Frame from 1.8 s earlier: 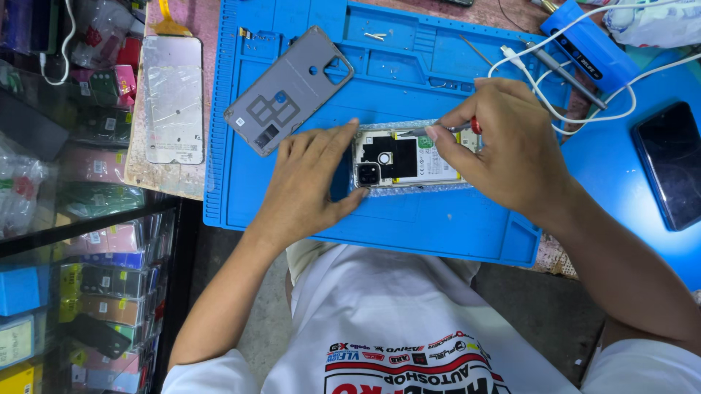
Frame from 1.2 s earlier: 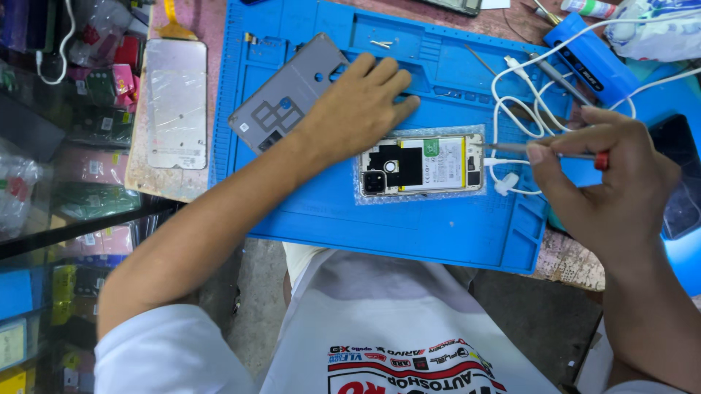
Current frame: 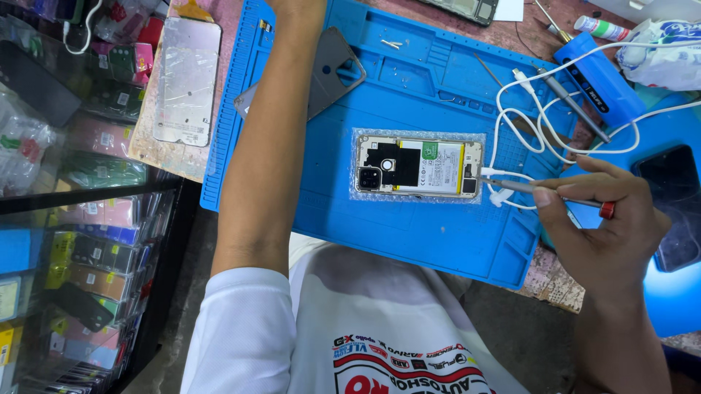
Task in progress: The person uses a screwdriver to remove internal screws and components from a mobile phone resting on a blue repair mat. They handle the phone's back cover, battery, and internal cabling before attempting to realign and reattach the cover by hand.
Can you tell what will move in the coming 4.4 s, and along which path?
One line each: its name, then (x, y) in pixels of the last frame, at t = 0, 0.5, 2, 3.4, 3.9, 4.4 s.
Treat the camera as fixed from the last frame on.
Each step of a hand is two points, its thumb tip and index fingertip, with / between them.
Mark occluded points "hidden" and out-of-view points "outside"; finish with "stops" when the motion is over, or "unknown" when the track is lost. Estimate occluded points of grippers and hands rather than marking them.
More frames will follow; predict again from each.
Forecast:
grey precision screwdriver with red cap: (550, 194) (539, 185) (454, 134) (431, 130) (440, 128) (448, 132)
opened phone with exposed battery: (418, 167) (418, 167) (434, 164) (426, 163) (432, 166) (438, 166)
right hand: (543, 185)/(575, 185) (523, 181)/(555, 173) (446, 138)/(468, 135) (428, 134)/(426, 98) (429, 131)/(422, 100) (451, 143)/(460, 131)

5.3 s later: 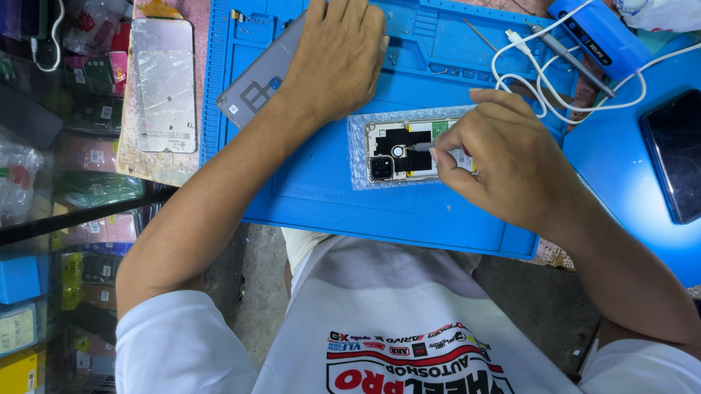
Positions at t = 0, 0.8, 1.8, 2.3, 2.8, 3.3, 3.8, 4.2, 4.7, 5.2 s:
grey precision screwdriver with red cap: (434, 147) (428, 143) (423, 133) (418, 140) (419, 133) (442, 134) (455, 140) (437, 145) (432, 145) (422, 138)
left hand: (380, 41)/(368, 37) (380, 191)/(376, 109) (377, 185)/(364, 110) (376, 185)/(363, 114) (379, 183)/(366, 116) (396, 154)/(393, 129) (391, 68)/(407, 44) (380, 182)/(378, 111) (380, 184)/(376, 114) (380, 188)/(373, 110)
right hand: (437, 158)/(454, 153) (428, 154)/(449, 150) (418, 141)/(407, 103) (422, 140)/(407, 109) (420, 140)/(407, 107) (439, 147)/(449, 127) (450, 140)/(480, 125) (432, 157)/(455, 147) (431, 150)/(450, 140) (415, 153)/(418, 118)

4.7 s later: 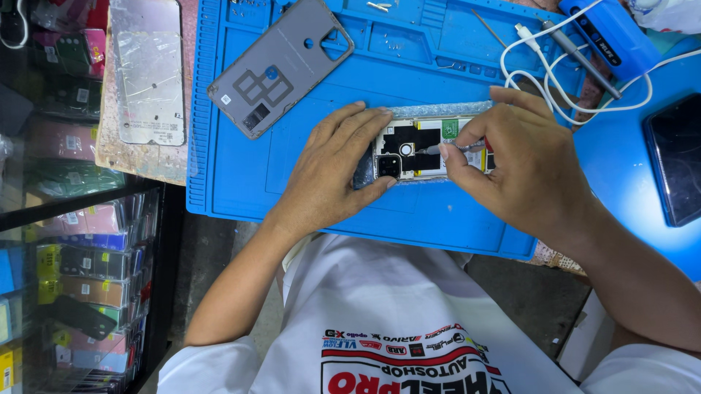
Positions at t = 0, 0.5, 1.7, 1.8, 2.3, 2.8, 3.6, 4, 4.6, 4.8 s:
grey precision screwdriver with red cap: (447, 149) (438, 142) (454, 143) (458, 143) (492, 107) (432, 118) (402, 111) (385, 112) (395, 123) (400, 120)
opened phone with exposed battery: (434, 147) (432, 147) (435, 141) (436, 143) (440, 143) (430, 146) (427, 151) (420, 153) (416, 154) (421, 150)
left hand: (388, 185)/(387, 114) (387, 190)/(384, 110) (395, 176)/(397, 118) (403, 166)/(404, 130) (382, 44)/(409, 11) (385, 186)/(350, 108) (385, 185)/(359, 112) (382, 188)/(354, 111) (381, 139)/(382, 122) (384, 134)/(382, 120)
right hand: (445, 153)/(465, 144) (429, 157)/(434, 121) (452, 157)/(469, 147) (456, 153)/(477, 141) (490, 113)/(525, 89) (417, 125)/(442, 117) (387, 123)/(391, 97) (382, 119)/(379, 85) (388, 121)/(378, 91) (395, 125)/(386, 95)

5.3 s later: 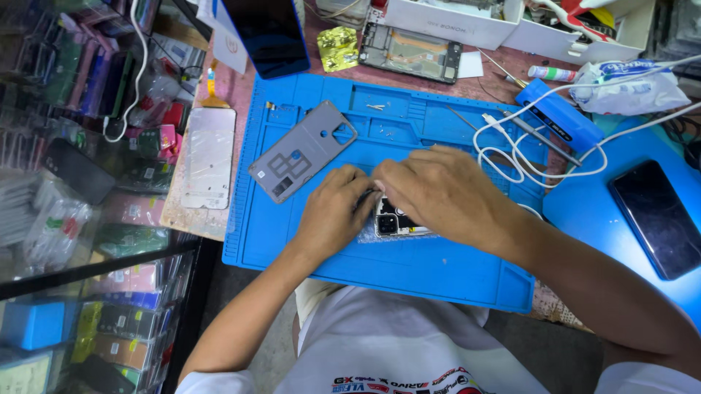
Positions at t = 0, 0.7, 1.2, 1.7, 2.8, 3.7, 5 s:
grey precision screwdriver with red cap: (408, 237) (470, 335) (465, 261) (461, 206) (398, 190) (373, 190) (380, 187)
opened phone with exposed battery: (416, 213) (436, 212) (425, 211) (415, 207) (415, 207) (403, 211) (403, 207)
left hand: (375, 198)/(372, 188) (377, 196)/(372, 195) (371, 195)/(363, 189) (370, 154)/(363, 148) (355, 147)/(362, 134) (372, 215)/(376, 194) (367, 206)/(368, 196)
right hand: (387, 201)/(383, 180) (488, 362)/(472, 355) (471, 262)/(448, 228) (468, 215)/(467, 191) (384, 196)/(397, 191) (377, 201)/(383, 185) (383, 200)/(388, 185)

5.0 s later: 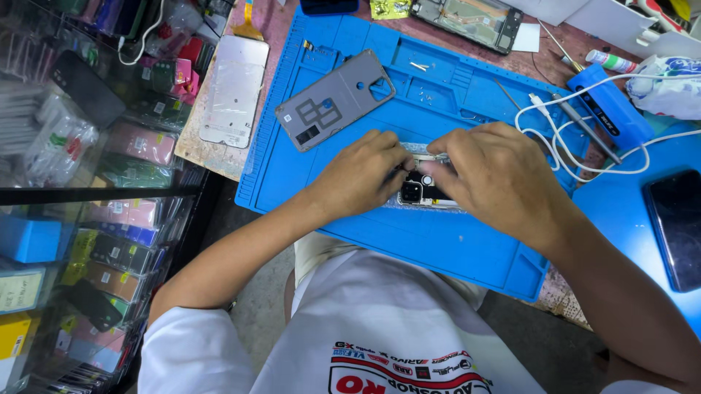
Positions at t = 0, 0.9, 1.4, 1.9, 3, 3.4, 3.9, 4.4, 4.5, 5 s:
grey precision screwdriver with red cap: (432, 159) (463, 177) (449, 178) (446, 176) (430, 181) (433, 176) (431, 176) (455, 177) (465, 177) (491, 213)
opened phone with exposed battery: (447, 185) (463, 184) (453, 182) (452, 182) (443, 193) (449, 188) (450, 180) (460, 182) stops
left hand: (405, 179)/(406, 168) (423, 127)/(449, 87) (406, 212)/(406, 128) (405, 210)/(404, 126) (407, 211)/(417, 150) (409, 208)/(414, 149) (405, 190)/(413, 174) (419, 191)/(418, 178) (416, 190)/(415, 181) (408, 181)/(422, 174)
right hand: (432, 174)/(441, 158) (459, 178)/(481, 173) (439, 181)/(458, 174) (437, 179)/(457, 172) (428, 192)/(432, 164) (429, 182)/(427, 156) (440, 191)/(444, 176) (464, 191)/(476, 184) (473, 191)/(484, 184) (495, 225)/(507, 220)

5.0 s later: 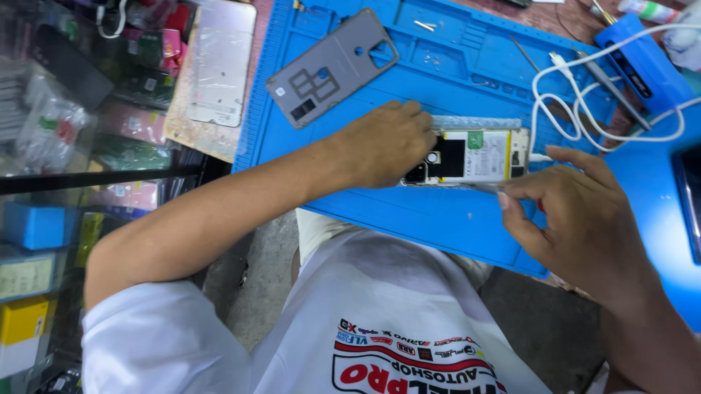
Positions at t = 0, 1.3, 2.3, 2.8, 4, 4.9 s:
grey precision screwdriver with red cap: (495, 189) (468, 173) (456, 177) (466, 172) (469, 174) (474, 148)
left hand: (404, 155)/(419, 146) (407, 180)/(426, 98) (406, 185)/(418, 107) (418, 190)/(411, 112) (420, 189)/(413, 130) (398, 152)/(401, 140)
right hand: (499, 203)/(513, 198) (470, 187)/(486, 183) (453, 189)/(468, 172) (466, 187)/(460, 154) (474, 190)/(489, 182) (473, 158)/(495, 140)

